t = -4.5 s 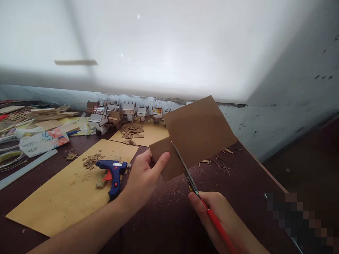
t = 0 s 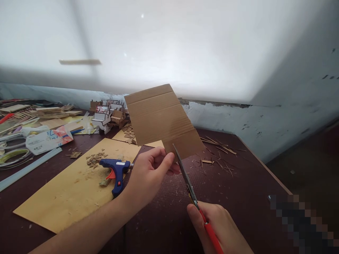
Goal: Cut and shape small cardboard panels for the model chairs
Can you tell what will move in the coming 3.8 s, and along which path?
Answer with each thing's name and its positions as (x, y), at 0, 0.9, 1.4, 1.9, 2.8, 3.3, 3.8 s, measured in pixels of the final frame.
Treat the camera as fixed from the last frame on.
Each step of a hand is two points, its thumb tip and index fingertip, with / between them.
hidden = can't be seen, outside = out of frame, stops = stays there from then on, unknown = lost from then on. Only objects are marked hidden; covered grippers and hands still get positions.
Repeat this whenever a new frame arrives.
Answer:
red and yellow handled scissors: (192, 196) (192, 197) (192, 198) (191, 198) (190, 200) (211, 183) (222, 173)
large brown cardboard sheet: (162, 121) (157, 122) (158, 122) (150, 122) (151, 118) (122, 123) (177, 133)
small square cardboard panel: (171, 157) (174, 163) (173, 164) (172, 167) (171, 170) (164, 139) (170, 158)
left hand: (177, 152)/(177, 164) (172, 153)/(170, 172) (171, 152)/(168, 170) (166, 149)/(170, 171) (167, 150)/(163, 177) (154, 138)/(156, 147) (159, 137)/(156, 141)

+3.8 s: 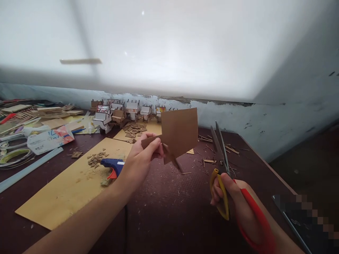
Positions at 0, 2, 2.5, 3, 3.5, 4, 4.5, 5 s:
red and yellow handled scissors: (226, 173) hidden hidden (196, 196) (196, 195) (196, 195) (195, 198) (236, 175)
large brown cardboard sheet: (179, 132) (189, 127) (197, 133) (198, 133) (198, 133) (200, 132) (199, 132) (185, 124)
small square cardboard panel: (172, 158) (163, 156) (168, 161) (169, 164) (169, 164) (170, 165) (170, 164) (161, 151)
left hand: (160, 137)/(158, 140) (163, 140)/(161, 130) (169, 145)/(168, 134) (171, 146)/(170, 136) (172, 146)/(171, 136) (171, 148)/(171, 137) (171, 146)/(169, 135) (160, 137)/(156, 128)

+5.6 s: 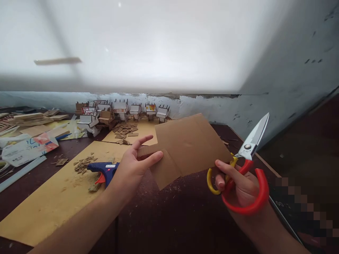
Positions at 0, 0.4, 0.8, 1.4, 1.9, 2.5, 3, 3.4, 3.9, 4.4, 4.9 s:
red and yellow handled scissors: (245, 161) (249, 161) (254, 160) (247, 162) (228, 169) (228, 169) (226, 168) (226, 168) (226, 168) (241, 195) (220, 198)
large brown cardboard sheet: (190, 146) (194, 141) (198, 138) (193, 139) (187, 142) (187, 143) (184, 147) (183, 149) (183, 149) (195, 150) (197, 151)
small square cardboard panel: (165, 169) (169, 167) (174, 160) (170, 161) (162, 158) (160, 158) (157, 158) (158, 159) (158, 159) (163, 166) (169, 170)
left hand: (164, 150)/(152, 135) (166, 150)/(162, 151) (170, 161)/(163, 158) (168, 152)/(169, 154) (161, 147)/(161, 169) (158, 147)/(163, 160) (163, 145)/(155, 167) (160, 146)/(156, 167) (163, 146)/(159, 166) (165, 152)/(171, 160) (166, 159)/(174, 166)
right hand: (214, 159)/(228, 179) (214, 159)/(233, 181) (216, 159)/(232, 184) (212, 162)/(230, 187) (201, 171)/(216, 201) (200, 173)/(215, 205) (200, 172)/(214, 205) (199, 172)/(202, 192) (200, 172)/(197, 185) (188, 190)/(193, 196) (184, 186)/(195, 211)

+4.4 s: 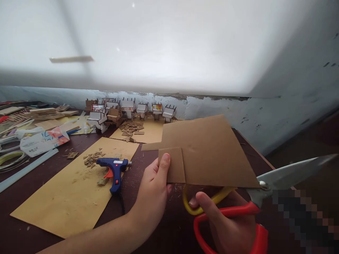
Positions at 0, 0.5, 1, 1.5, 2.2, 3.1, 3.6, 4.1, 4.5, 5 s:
red and yellow handled scissors: (252, 199) (230, 200) (232, 198) (233, 196) (234, 194) (230, 196) (229, 196) (236, 193) (239, 191) (238, 189)
large brown cardboard sheet: (204, 152) (206, 153) (213, 155) (219, 147) (216, 147) (213, 155) (212, 156) (216, 154) (216, 151) (216, 148)
small square cardboard panel: (172, 165) (177, 170) (189, 172) (192, 169) (191, 169) (189, 170) (189, 170) (195, 167) (199, 169) (198, 167)
left hand: (174, 152)/(179, 160) (175, 159)/(182, 166) (189, 165)/(195, 169) (188, 168)/(186, 166) (187, 167)/(175, 163) (185, 165)/(174, 164) (185, 165)/(173, 165) (185, 166)/(181, 165) (190, 172)/(183, 163) (195, 177)/(185, 164)
right hand: (197, 190)/(200, 197) (193, 186)/(203, 211) (202, 178)/(210, 188) (203, 177)/(214, 198) (203, 176)/(216, 201) (201, 176)/(208, 193) (200, 176)/(207, 190) (207, 174)/(213, 189) (210, 174)/(216, 186) (210, 173)/(216, 193)

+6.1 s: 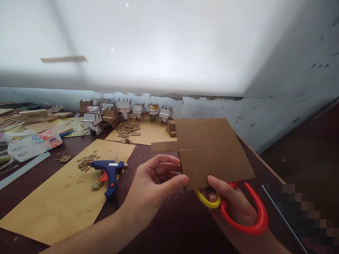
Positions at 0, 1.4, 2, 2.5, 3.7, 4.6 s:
large brown cardboard sheet: (211, 150) (212, 149) (215, 148) (205, 151) stops
small square cardboard panel: (194, 169) (195, 169) (196, 168) (189, 173) stops
left hand: (189, 176)/(180, 165) (190, 181)/(182, 164) (190, 181)/(182, 161) (193, 180)/(193, 166) (194, 182)/(197, 165) (195, 181)/(199, 163)
right hand: (208, 175)/(216, 193) (210, 174)/(216, 190) (208, 173)/(215, 195) (202, 175)/(207, 184) (200, 176)/(206, 187) (199, 176)/(204, 186)

